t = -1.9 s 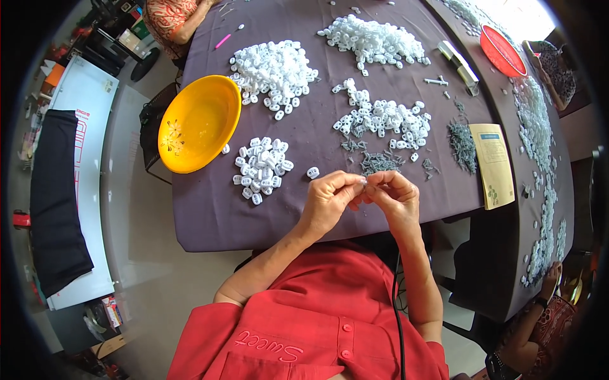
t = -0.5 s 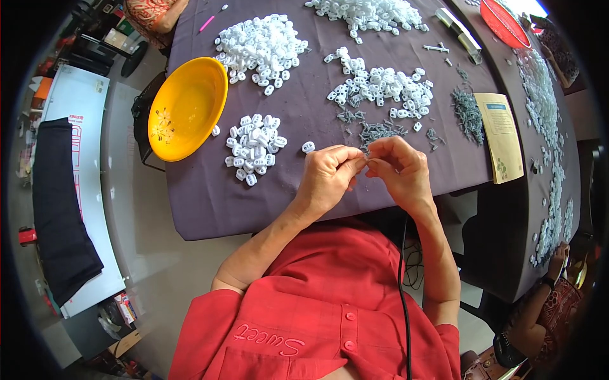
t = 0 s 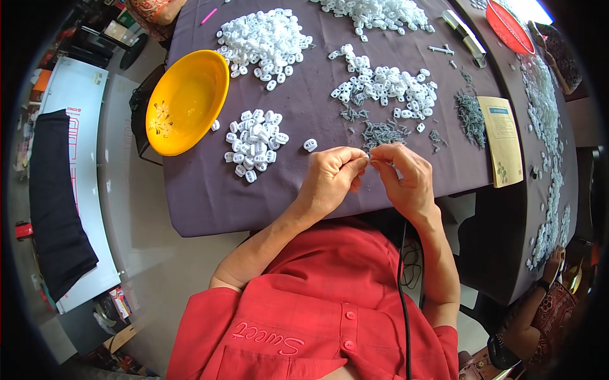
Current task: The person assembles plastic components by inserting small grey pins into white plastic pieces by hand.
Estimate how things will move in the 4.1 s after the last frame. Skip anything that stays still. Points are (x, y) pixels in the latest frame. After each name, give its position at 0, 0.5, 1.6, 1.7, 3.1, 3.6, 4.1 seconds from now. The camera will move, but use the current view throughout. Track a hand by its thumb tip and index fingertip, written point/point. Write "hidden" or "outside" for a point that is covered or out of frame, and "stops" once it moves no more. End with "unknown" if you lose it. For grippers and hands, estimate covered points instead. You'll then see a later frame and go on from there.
small grey pin: (368, 158) (367, 159) (358, 179) (358, 179) (346, 168) (346, 167) (347, 162)
left hand: (365, 158)/(369, 161) (360, 157)/(362, 156) (354, 179)/(358, 180) (353, 179)/(358, 180) (343, 166)/(346, 170) (344, 168)/(347, 171) (346, 164)/(350, 165)
right hand: (381, 158)/(378, 151) (373, 162)/(376, 155) (364, 183)/(362, 183) (363, 182)/(362, 181) (361, 161)/(358, 155) (358, 164)/(355, 158) (355, 164)/(354, 158)

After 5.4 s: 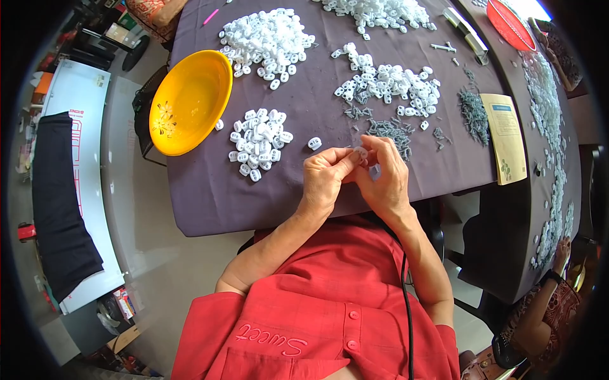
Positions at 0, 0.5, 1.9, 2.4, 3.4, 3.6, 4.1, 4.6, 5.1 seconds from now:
small white plastic shell: (375, 172) (372, 175) hidden hidden (349, 164) hidden hidden hidden hidden
left hand: (357, 152)/(363, 153) (351, 151)/(361, 156) (351, 148)/(359, 154) (349, 148)/(358, 153) stops

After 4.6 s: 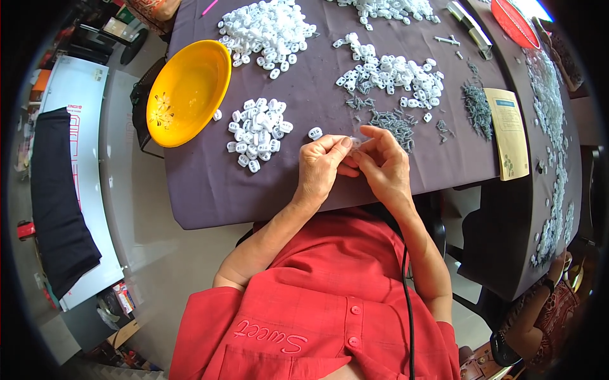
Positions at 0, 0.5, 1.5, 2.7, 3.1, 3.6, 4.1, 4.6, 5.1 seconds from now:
white plastic piece with two holes: (355, 143) (354, 142) (352, 141) (353, 143) (354, 141) (356, 142) (347, 134) (359, 148) (351, 144)
left hand: (347, 138)/(356, 142) (347, 138)/(355, 143) (343, 137)/(353, 142) (346, 139)/(354, 145) (346, 137)/(354, 143) (348, 137)/(356, 142) (341, 131)/(348, 137) (354, 146)/(358, 145) (349, 151)/(354, 153)

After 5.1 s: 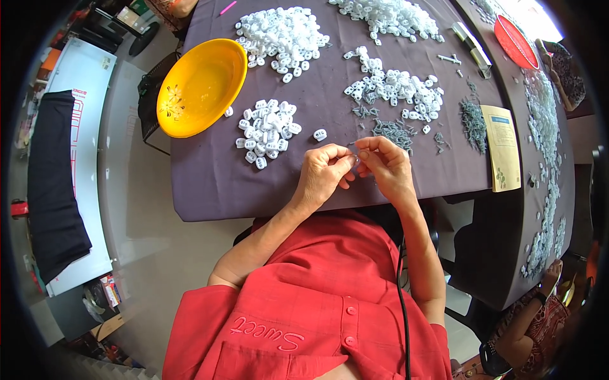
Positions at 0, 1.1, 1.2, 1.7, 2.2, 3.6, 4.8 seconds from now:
right hand: (363, 152)/(359, 148) (363, 153)/(357, 146) (360, 155)/(355, 147) (362, 151)/(362, 146) (360, 152)/(358, 147) (360, 160)/(361, 143) (354, 164)/(355, 148)

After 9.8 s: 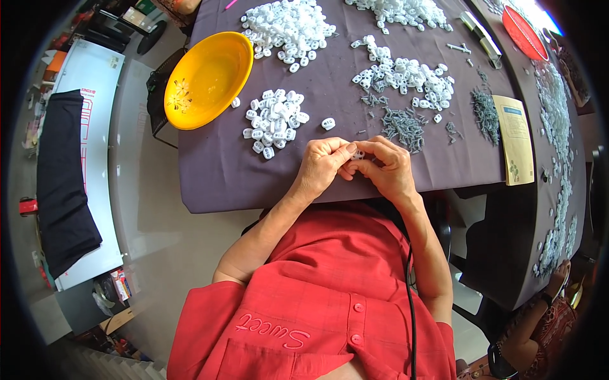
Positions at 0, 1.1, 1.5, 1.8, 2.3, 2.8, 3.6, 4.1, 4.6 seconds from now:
white plastic piece with two holes: (359, 154) (360, 143) (361, 141) (361, 141) (359, 144) stops
left hand: (354, 143)/(357, 155) (352, 135)/(361, 145) (352, 134)/(360, 143) (353, 134)/(361, 144) (353, 135)/(358, 145) stops
right hand: (356, 162)/(357, 145) (360, 152)/(364, 126) (360, 149)/(365, 126) (359, 151)/(362, 128) (357, 152)/(358, 135) stops

